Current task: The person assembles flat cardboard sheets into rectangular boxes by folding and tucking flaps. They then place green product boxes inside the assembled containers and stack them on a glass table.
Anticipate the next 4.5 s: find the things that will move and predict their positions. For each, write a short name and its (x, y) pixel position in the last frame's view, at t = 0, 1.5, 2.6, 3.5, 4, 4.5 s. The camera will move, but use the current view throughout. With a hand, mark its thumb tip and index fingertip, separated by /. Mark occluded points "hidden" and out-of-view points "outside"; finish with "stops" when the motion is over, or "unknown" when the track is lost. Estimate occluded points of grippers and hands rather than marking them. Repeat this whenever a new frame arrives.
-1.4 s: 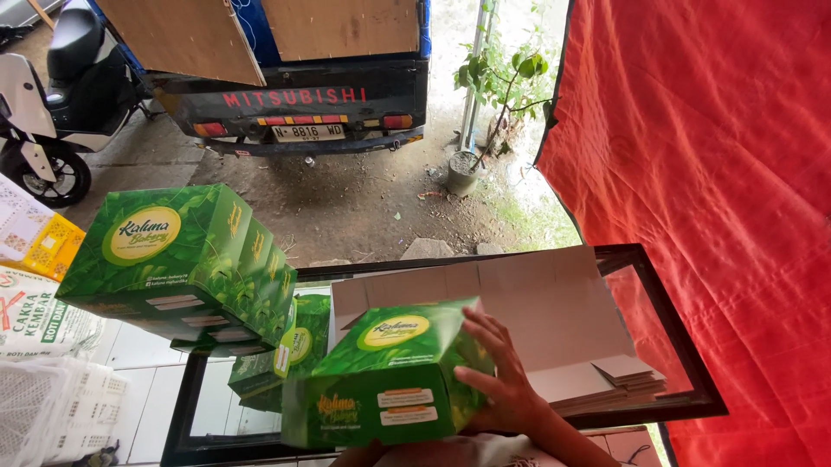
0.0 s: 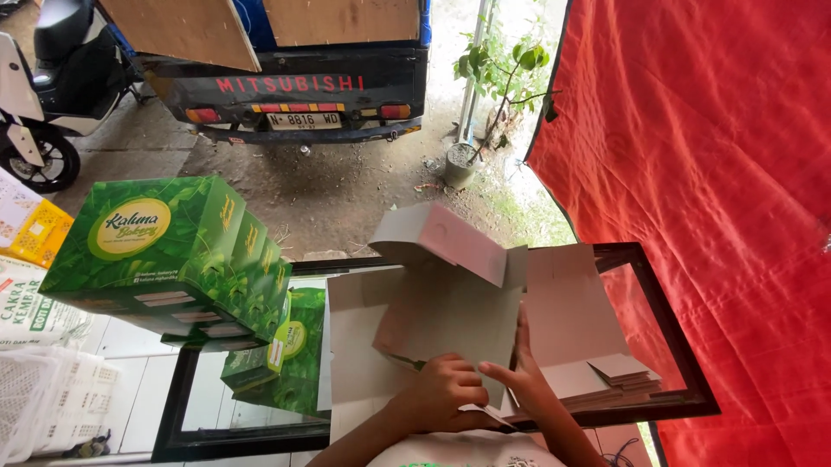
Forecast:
green bakery box with white interior: (444, 311) (433, 305) (411, 311) (412, 313) (441, 322) (438, 321)
left hand: (487, 421)/(470, 407) (455, 377)/(465, 360) (450, 371)/(450, 363) (455, 384)/(460, 361) (455, 386)/(453, 354) (477, 319)/(481, 309)
right hand: (492, 367)/(517, 311) (472, 358)/(468, 364) (472, 361)/(467, 371) (457, 344)/(477, 314) (496, 295)/(495, 289) (509, 267)/(503, 267)

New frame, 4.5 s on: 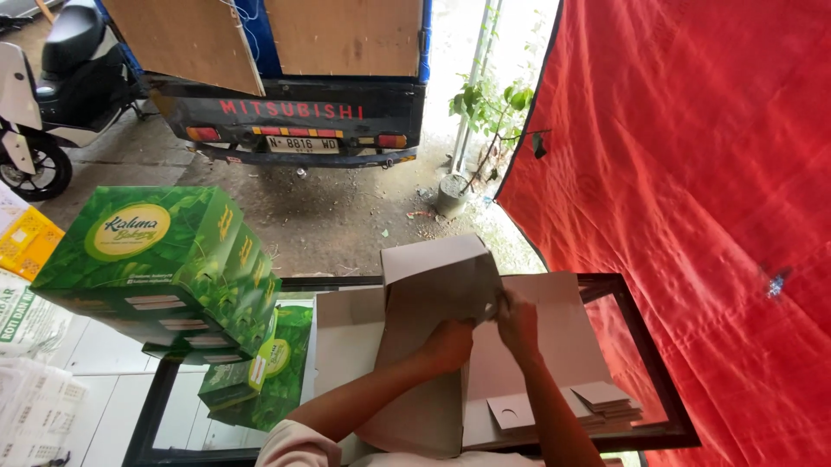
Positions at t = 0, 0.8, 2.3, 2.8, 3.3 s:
green bakery box with white interior: (428, 340) (423, 356) (408, 342) (416, 338) (407, 344)
left hand: (467, 340)/(472, 331) (467, 328)/(464, 313) (457, 327)/(454, 322) unknown
right hand: (501, 290)/(495, 290) (481, 340)/(486, 325) (466, 347)/(466, 343) (473, 337)/(480, 331) (470, 353)/(473, 345)

